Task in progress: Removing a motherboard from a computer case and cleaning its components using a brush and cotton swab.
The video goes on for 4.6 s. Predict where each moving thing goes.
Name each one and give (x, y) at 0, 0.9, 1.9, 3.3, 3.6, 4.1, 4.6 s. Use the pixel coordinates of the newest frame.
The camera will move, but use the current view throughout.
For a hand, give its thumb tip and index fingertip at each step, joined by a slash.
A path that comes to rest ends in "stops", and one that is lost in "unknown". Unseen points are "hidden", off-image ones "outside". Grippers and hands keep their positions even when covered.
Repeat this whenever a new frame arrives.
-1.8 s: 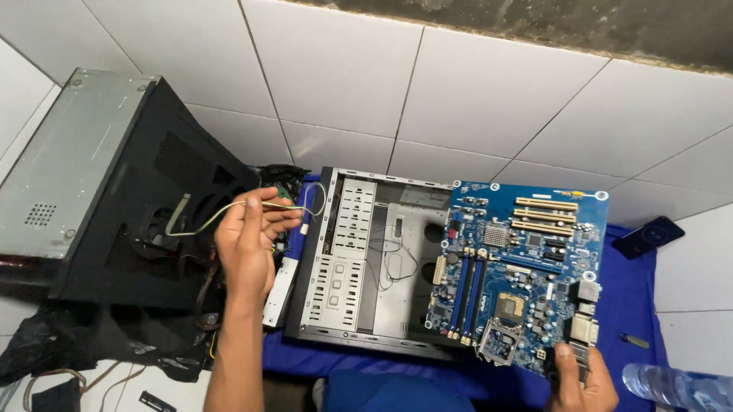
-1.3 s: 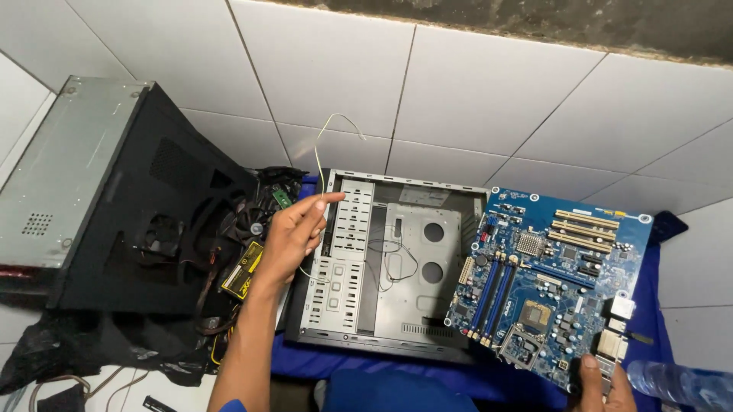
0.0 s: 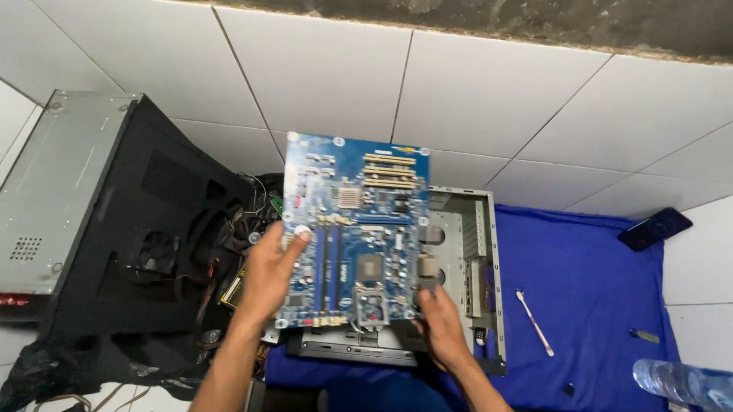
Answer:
blue motherboard: (353, 232) (277, 203) (287, 205) stops
open grey and black computer case: (424, 280) (424, 280) (402, 259) (495, 159) (484, 154) (462, 161) (483, 155)
left hand: (306, 234)/(311, 228) (263, 194)/(252, 199) (329, 246)/(302, 224) (356, 225)/(329, 198) (351, 220)/(324, 197) (346, 224)/(321, 208) (351, 230)/(337, 208)
right hand: (423, 292)/(408, 279) (452, 319)/(445, 312) (481, 263)/(488, 264) (566, 242)/(555, 257) (553, 225)/(540, 241) (536, 232)/(528, 242) (532, 232)/(534, 211)

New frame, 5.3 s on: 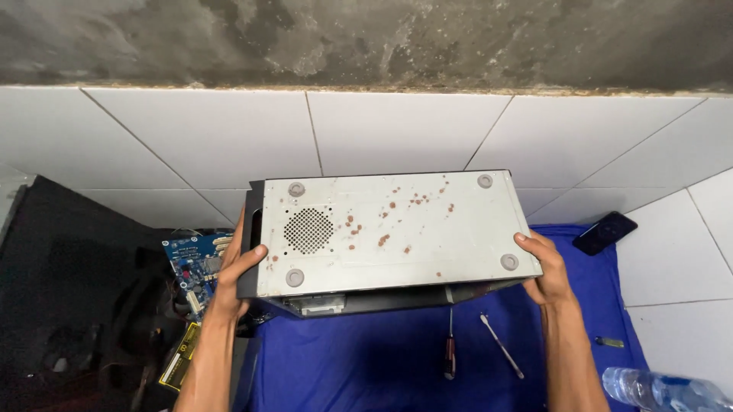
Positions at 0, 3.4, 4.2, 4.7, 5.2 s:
blue motherboard: (199, 269) (199, 269) (233, 276) (185, 260) outside
open grey and black computer case: (387, 238) (386, 274) stops
red-handled screwdriver: (450, 353) (457, 352) (448, 371) (449, 372) (449, 382)
left hand: (269, 248)/(252, 196) outside (205, 271)/(182, 271) (134, 253)/(108, 259) outside
right hand: (517, 241)/(507, 232) (456, 352)/(462, 337) (448, 366)/(452, 351) (446, 367)/(451, 352) (443, 374)/(448, 356)

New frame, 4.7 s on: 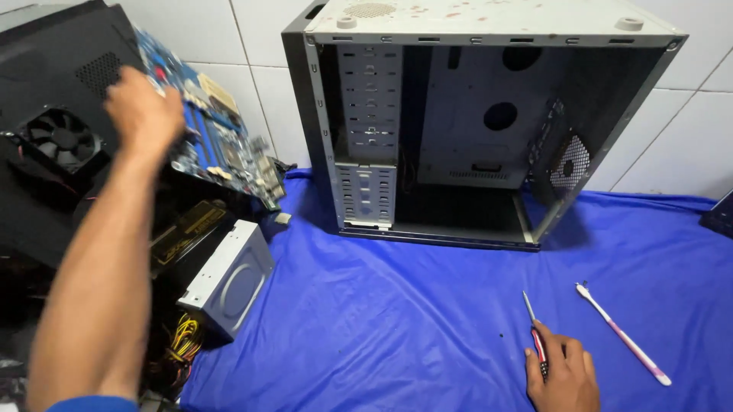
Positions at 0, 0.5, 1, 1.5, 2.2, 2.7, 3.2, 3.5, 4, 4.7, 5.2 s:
blue motherboard: (215, 132) (221, 247) (417, 323) (410, 331) (411, 320) stops
open grey and black computer case: (464, 126) (464, 126) (464, 126) (464, 126) (464, 126) (440, 127) (436, 134) stops
pink and white toothbrush: (623, 334) (623, 334) (623, 334) (623, 334) (623, 334) (623, 334) (623, 334) (594, 324) (575, 311) (585, 336) (577, 323)
left hand: (167, 89)/(139, 84) (152, 246)/(139, 223) (359, 295)/(359, 285) (363, 308)/(344, 311) (337, 232)/(312, 218) (328, 222)/(320, 215) (368, 263)/(361, 252) (411, 326)/(417, 283) (414, 318)/(416, 278) (378, 273)/(383, 262) (356, 257)/(361, 249)
right hand: (530, 351)/(537, 323) (527, 352)/(534, 321) (508, 327)/(495, 335) (473, 333)/(474, 332) (513, 279)/(524, 272) (531, 239)/(542, 241) (580, 286)/(588, 274) (593, 315)/(595, 309) (570, 310)/(572, 307) (518, 335)/(536, 329) (574, 328)/(578, 320)

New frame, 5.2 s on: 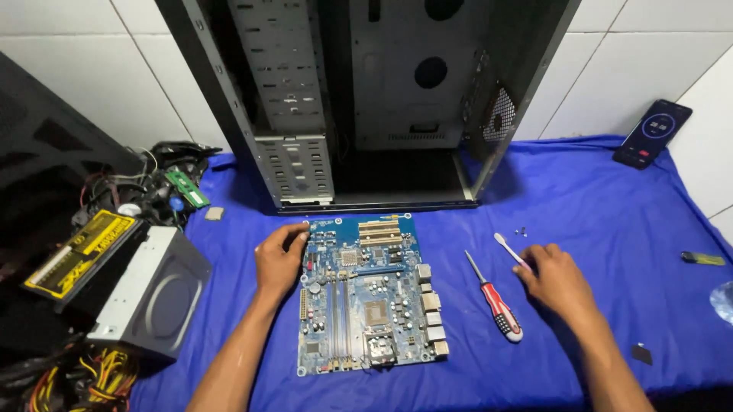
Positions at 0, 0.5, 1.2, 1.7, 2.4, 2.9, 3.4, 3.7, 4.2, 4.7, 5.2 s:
pink and white toothbrush: (521, 261) (403, 209) (419, 222) (404, 218) (382, 233) (380, 236) (388, 239) (409, 217) (403, 218) (377, 203) (249, 214)
round CPU cooler with blue label: (175, 204) (175, 204) (175, 204) (175, 204) (175, 204) (175, 204) (175, 204) (175, 204) (200, 194) (231, 183) (283, 275)
left hand: (303, 235)/(307, 226) (309, 238)/(311, 227) (316, 246)/(316, 231) (310, 244)/(310, 233) (328, 239)/(332, 228) (327, 240)/(332, 230) (326, 242)/(332, 232) (304, 234)/(301, 228) (178, 189)/(168, 186) (239, 182)/(207, 160) (273, 273)/(255, 264)
right hand: (519, 266)/(522, 258) (416, 216)/(407, 203) (422, 222)/(424, 215) (418, 226)/(417, 216) (405, 235)/(401, 230) (402, 235)/(401, 233) (411, 236)/(408, 235) (431, 219)/(426, 216) (418, 224)/(413, 216) (363, 214)/(348, 206) (276, 223)/(260, 222)

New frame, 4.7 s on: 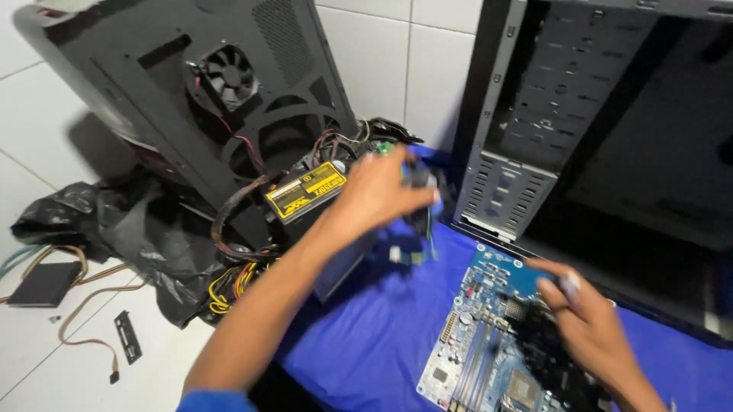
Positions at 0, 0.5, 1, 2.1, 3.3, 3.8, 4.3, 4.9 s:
thin green and white cable: (362, 133) (362, 133) (362, 133) (362, 133) (362, 133) (410, 202) (413, 207) (398, 198)
pink and white toothbrush: (570, 286) (420, 224) (356, 154) (694, 282) (597, 248) (423, 293) (428, 293) (485, 299)
round CPU cooler with blue label: (421, 192) (418, 295) (411, 292) (415, 293) (410, 288) (415, 294) stops
black square case fan: (338, 167) (338, 167) (340, 167) (591, 243) hidden (574, 247) stops
green RAM sticks: (385, 149) (385, 149) (385, 149) (385, 149) (385, 149) (385, 149) (400, 179) (450, 214)
left hand: (432, 197)/(410, 163) (416, 292)/(400, 271) (409, 298)/(395, 267) (406, 294)/(396, 270) (409, 289)/(385, 244) (379, 142)/(367, 139) (403, 172)/(390, 159) (374, 131)/(369, 136)
right hand: (542, 287)/(525, 267) (437, 242)/(421, 233) (362, 168)/(363, 164) (651, 263)/(648, 267) (616, 275)/(615, 268) (430, 285)/(427, 265) (432, 282)/(429, 269) (497, 305)/(495, 283)

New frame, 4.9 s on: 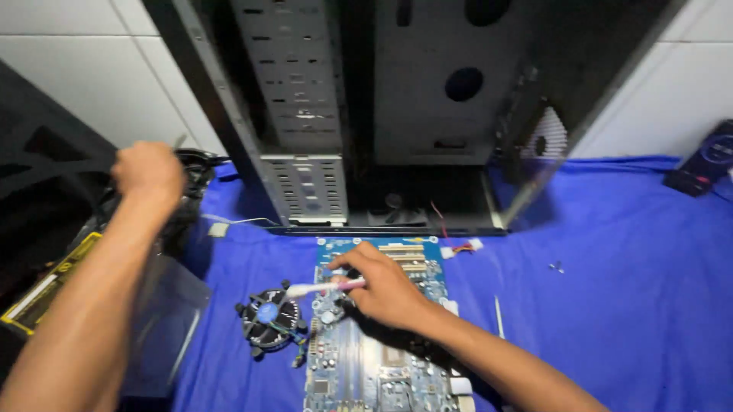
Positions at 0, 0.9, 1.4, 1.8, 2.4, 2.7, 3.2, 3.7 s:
thin green and white cable: (229, 220) (236, 276) stops
pink and white toothbrush: (330, 286) (446, 240) (424, 174) (334, 247) (207, 198) (260, 235) (438, 170) (430, 190)
round CPU cooler with blue label: (270, 318) (270, 318) (277, 304) (257, 314) (253, 315) (262, 309) stops
green RAM sticks: (282, 216) (410, 254) (423, 210) (406, 211) stops
small square CPU chip: (218, 230) (218, 230) (218, 230) (218, 230) (226, 223) (263, 252) (420, 201) (410, 205)
left hand: (160, 161)/(160, 168) (412, 274)/(405, 256) (293, 295)/(282, 269) (254, 289)/(244, 266) (231, 299)/(235, 288) (242, 300)/(246, 287) (277, 321)/(252, 278) (283, 330)/(250, 270)
right hand: (342, 286)/(333, 267) (419, 258)/(419, 255) (426, 198)/(442, 201) (347, 244)/(339, 238) (222, 228)/(233, 212) (274, 252)/(265, 250) (421, 198)/(423, 193) (429, 210)/(428, 206)

